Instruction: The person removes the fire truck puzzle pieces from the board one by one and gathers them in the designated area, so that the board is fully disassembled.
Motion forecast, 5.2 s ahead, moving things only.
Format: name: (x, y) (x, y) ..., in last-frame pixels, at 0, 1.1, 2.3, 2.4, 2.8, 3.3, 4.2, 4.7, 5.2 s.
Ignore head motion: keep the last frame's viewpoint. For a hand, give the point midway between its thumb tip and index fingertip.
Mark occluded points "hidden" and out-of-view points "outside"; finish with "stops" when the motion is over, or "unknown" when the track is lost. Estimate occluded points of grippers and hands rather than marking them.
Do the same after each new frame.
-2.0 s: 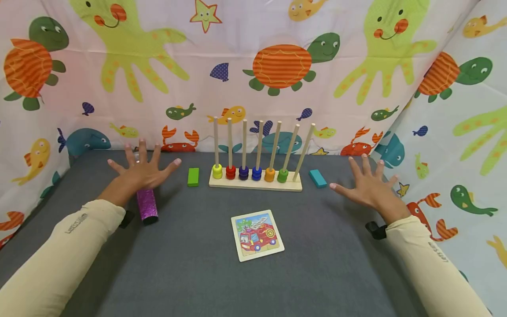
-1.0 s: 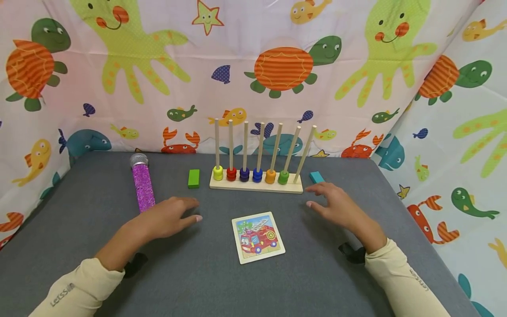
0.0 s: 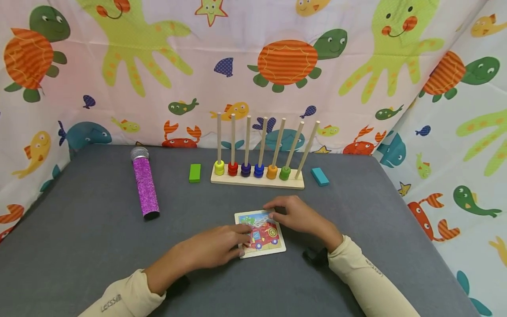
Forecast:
blue and green corner puzzle piece: (246, 221) (246, 221) (247, 220) (247, 221) (249, 220) (257, 212) (283, 209) (293, 206) (296, 204)
right hand: (268, 211) (251, 215) (248, 215) (249, 216) (251, 217) (258, 206) (284, 201) (295, 198) (297, 198)

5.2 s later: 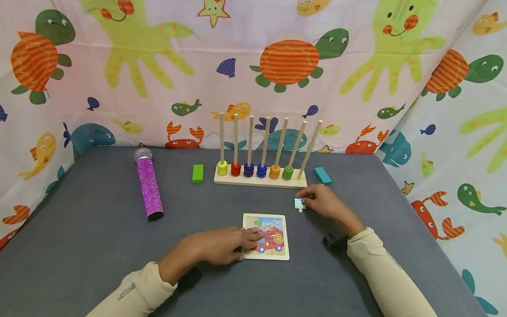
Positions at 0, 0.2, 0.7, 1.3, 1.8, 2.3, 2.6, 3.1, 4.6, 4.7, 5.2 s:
blue and green edge puzzle piece: (265, 223) (265, 223) (265, 223) (265, 223) (265, 223) (264, 222) (264, 223) (263, 221) (272, 217) (276, 214) (290, 207)
right hand: (300, 198) (300, 198) (296, 197) (272, 209) (259, 215) (257, 217) (257, 219) (261, 214) (274, 209) (277, 207) (292, 201)

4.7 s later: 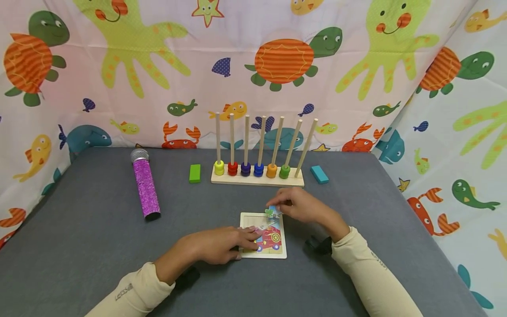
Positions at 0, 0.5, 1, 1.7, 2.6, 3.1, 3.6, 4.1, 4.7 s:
blue and green edge puzzle piece: (273, 212) (287, 205) (303, 201) (310, 202) stops
right hand: (274, 206) (288, 199) (303, 196) (309, 197) (309, 194) (289, 212) (276, 219) (271, 223) (270, 215)

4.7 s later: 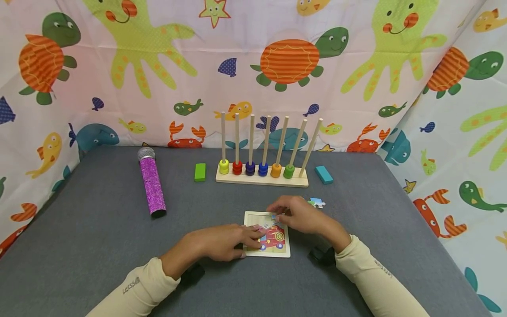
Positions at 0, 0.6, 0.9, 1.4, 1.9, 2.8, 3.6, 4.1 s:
blue corner puzzle piece with red tab: (278, 220) (278, 220) (277, 220) (289, 213) (313, 205) (331, 200) (332, 204) (332, 204)
right hand: (274, 214) (276, 214) (278, 218) (290, 207) (314, 199) (332, 194) (332, 199) (327, 191)

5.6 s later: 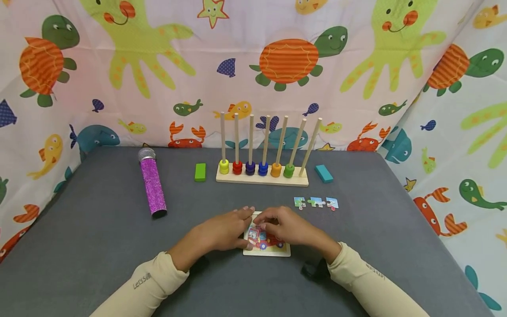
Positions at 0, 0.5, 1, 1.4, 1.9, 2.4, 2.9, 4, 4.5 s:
red truck windshield puzzle piece: (254, 232) (255, 232) (254, 231) (254, 233) (266, 228) (284, 221) (304, 221) hidden hidden
left hand: (255, 230) (256, 230) (256, 230) (255, 231) (254, 232) (262, 235) (264, 238) (265, 241) (263, 235)
right hand: (259, 224) (258, 228) (256, 227) (256, 230) (267, 222) (286, 214) (303, 214) (288, 218) (275, 224)

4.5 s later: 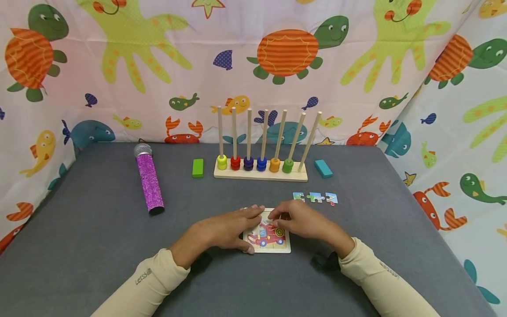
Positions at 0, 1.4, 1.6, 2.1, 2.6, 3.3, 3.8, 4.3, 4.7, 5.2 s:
red and blue center puzzle piece: (267, 229) (266, 229) (266, 228) (266, 227) (266, 227) (272, 221) (300, 206) (314, 209) (320, 212) (319, 212)
right hand: (274, 221) (268, 222) (269, 221) (266, 221) (263, 224) (272, 215) (297, 204) (313, 202) (320, 203) (317, 204)

